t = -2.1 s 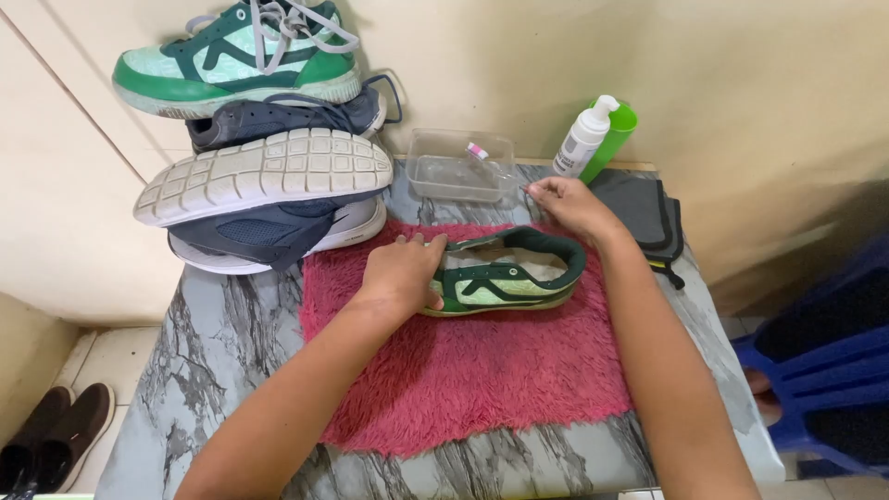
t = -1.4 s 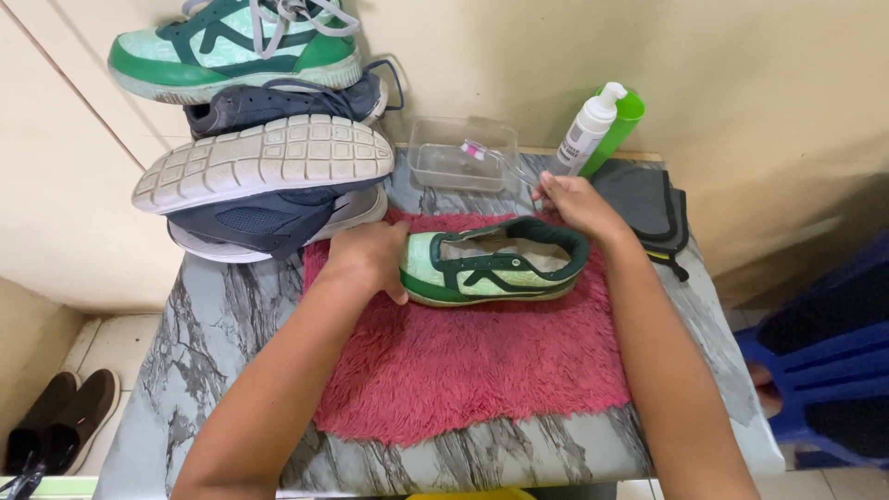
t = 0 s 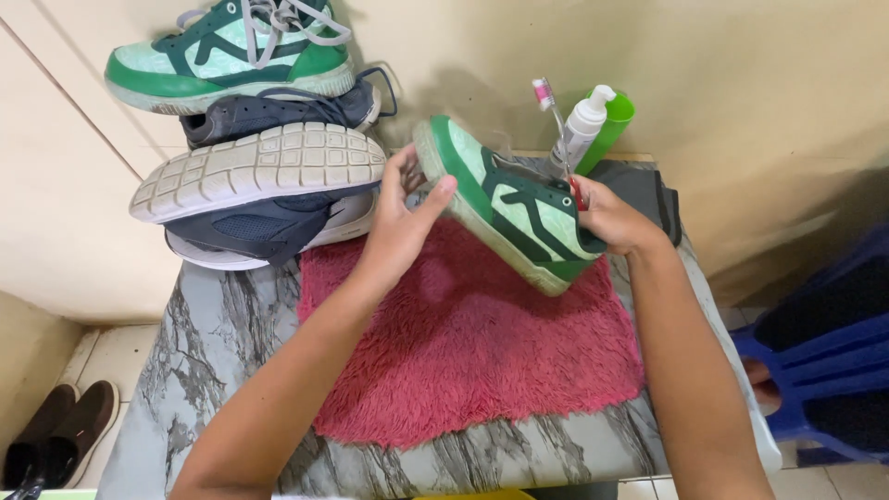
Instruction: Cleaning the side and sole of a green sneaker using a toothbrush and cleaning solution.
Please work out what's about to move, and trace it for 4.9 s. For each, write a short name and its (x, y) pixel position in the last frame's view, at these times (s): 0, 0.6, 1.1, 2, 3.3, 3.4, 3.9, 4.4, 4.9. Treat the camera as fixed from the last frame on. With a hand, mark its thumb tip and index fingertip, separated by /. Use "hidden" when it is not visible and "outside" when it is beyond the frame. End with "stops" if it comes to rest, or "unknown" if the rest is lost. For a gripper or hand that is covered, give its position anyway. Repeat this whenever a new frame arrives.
green sneaker without laces: (507, 208) (483, 199) (462, 211) (446, 281) (485, 274) (484, 279) (481, 288) stops
clear toothbrush with pink bristles: (561, 142) (552, 140) (507, 147) (525, 163) (518, 167) (515, 170) (495, 215) (465, 243) (463, 241)
left hand: (453, 178)/(419, 144) (516, 229)/(435, 197) (490, 247)/(417, 212) (418, 271)/(435, 196) (443, 275)/(457, 263) (429, 288)/(445, 274) (432, 316)/(422, 298) (426, 322)/(416, 315) (425, 326)/(425, 314)
right hand: (530, 216)/(545, 200) (526, 213)/(545, 199) (503, 244)/(521, 225) (537, 182)/(532, 181) (543, 185)/(541, 179) (544, 185)/(537, 177) (525, 211)/(509, 206) (494, 233)/(479, 230) (499, 229)/(478, 228)

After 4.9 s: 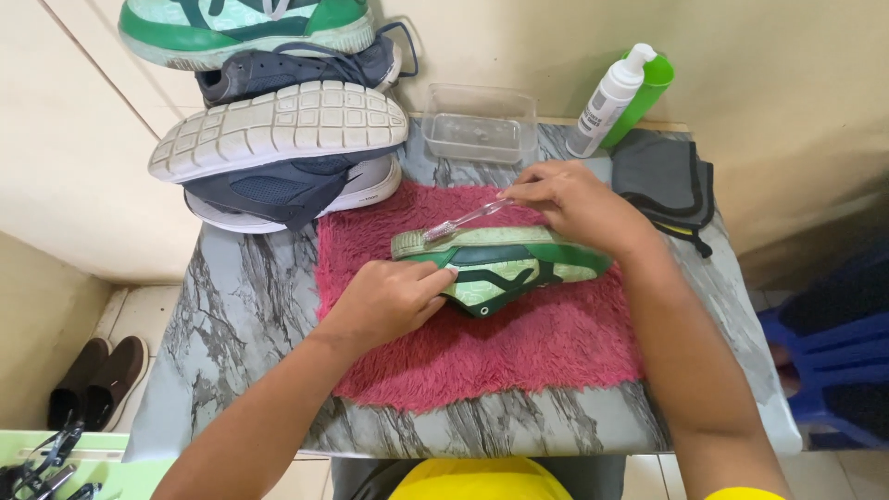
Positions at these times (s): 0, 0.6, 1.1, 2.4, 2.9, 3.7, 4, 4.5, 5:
clear toothbrush with pink bristles: (485, 211) (497, 209) (496, 208) (476, 217) (448, 226) (488, 213) (532, 215) (549, 214) (495, 212)
right hand: (523, 199)/(502, 198) (533, 197)/(515, 199) (540, 194)/(516, 199) (521, 207)/(496, 210) (493, 221)/(469, 218) (540, 209)/(514, 206) (577, 204)/(550, 203) (593, 202)/(567, 200) (537, 202)/(512, 201)

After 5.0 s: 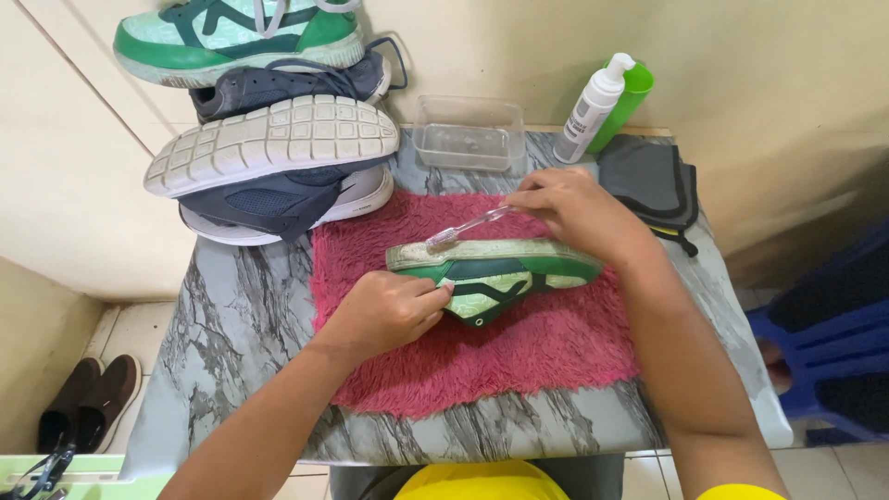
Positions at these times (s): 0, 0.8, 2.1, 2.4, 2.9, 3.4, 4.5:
clear toothbrush with pink bristles: (486, 218) (521, 222) (501, 241) (546, 226) (545, 224) (501, 231) (464, 233)
right hand: (526, 208)/(502, 207) (553, 208)/(533, 207) (535, 227)/(513, 226) (581, 217)/(558, 215) (586, 217)/(561, 215) (540, 220)/(517, 219) (507, 232)/(485, 226)

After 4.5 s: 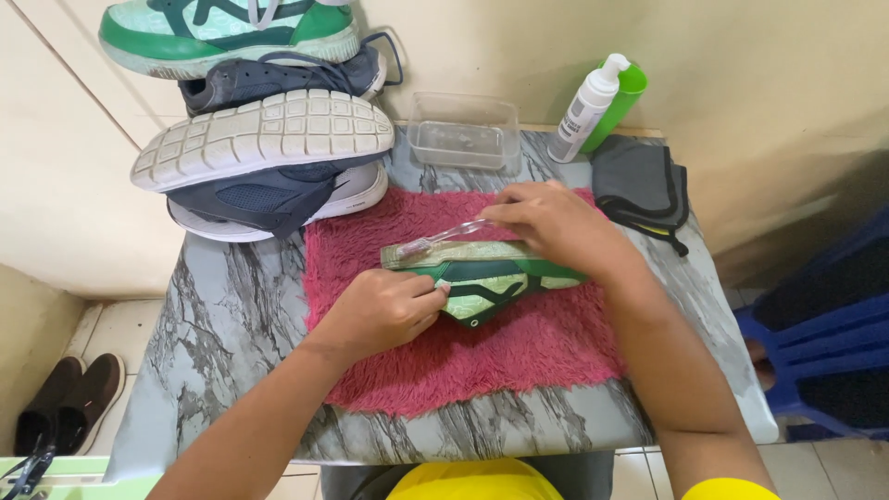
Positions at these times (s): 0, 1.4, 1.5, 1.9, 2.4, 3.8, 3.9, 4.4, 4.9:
clear toothbrush with pink bristles: (460, 231) (571, 224) (536, 228) (597, 233) (570, 224) (595, 226) (559, 227) (450, 231) (499, 228)
right hand: (503, 231)/(481, 224) (607, 220)/(579, 219) (568, 226)/(550, 220) (632, 231)/(606, 229) (607, 221)/(573, 217) (626, 225)/(597, 223) (593, 223)/(561, 222) (492, 229)/(473, 227) (548, 225)/(525, 226)

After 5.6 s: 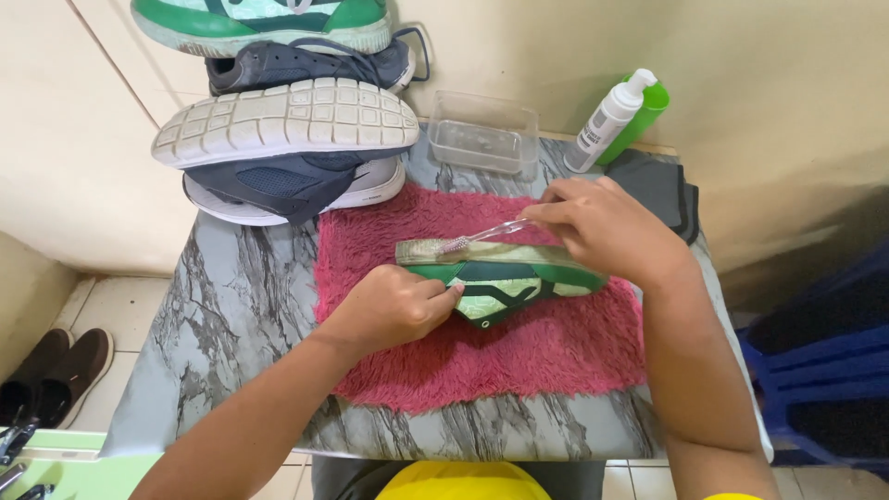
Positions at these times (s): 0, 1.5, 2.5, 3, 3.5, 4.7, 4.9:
clear toothbrush with pink bristles: (503, 228) (476, 232) (515, 236) (502, 227) (500, 237) (473, 243) (477, 226)
right hand: (550, 222)/(527, 225) (526, 232)/(506, 231) (560, 225)/(530, 229) (548, 221)/(524, 222) (538, 233)/(516, 227) (513, 238)/(489, 236) (528, 228)/(499, 226)

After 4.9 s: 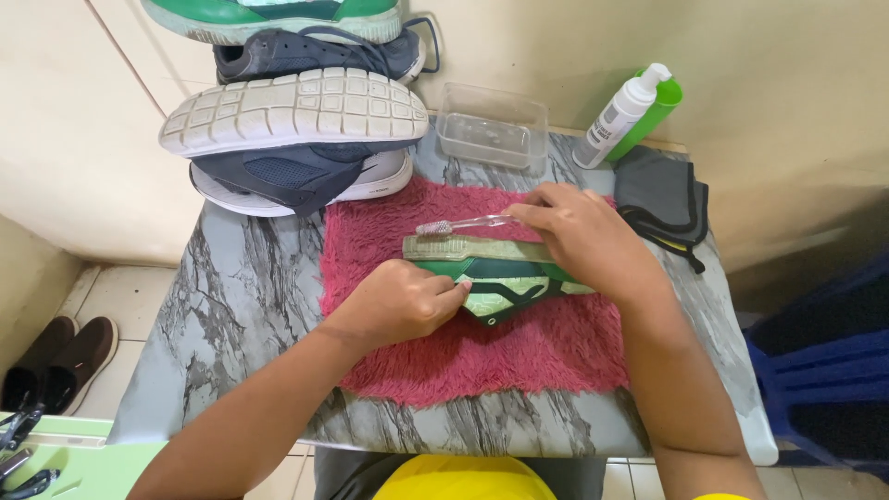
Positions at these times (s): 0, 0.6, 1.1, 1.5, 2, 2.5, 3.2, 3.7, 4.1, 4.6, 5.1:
clear toothbrush with pink bristles: (485, 221) (477, 220) (465, 232) (466, 241) (476, 226) (488, 226) (610, 226) (569, 229) (618, 226) (616, 240) (625, 237)
right hand: (537, 223)/(508, 221) (531, 224)/(503, 222) (516, 233)/(490, 231) (516, 236)/(488, 235) (530, 229)/(503, 225) (540, 223)/(517, 228) (640, 227)/(611, 222) (609, 224)/(577, 225) (644, 234)/(624, 223) (636, 246)/(622, 233) (649, 243)/(636, 232)

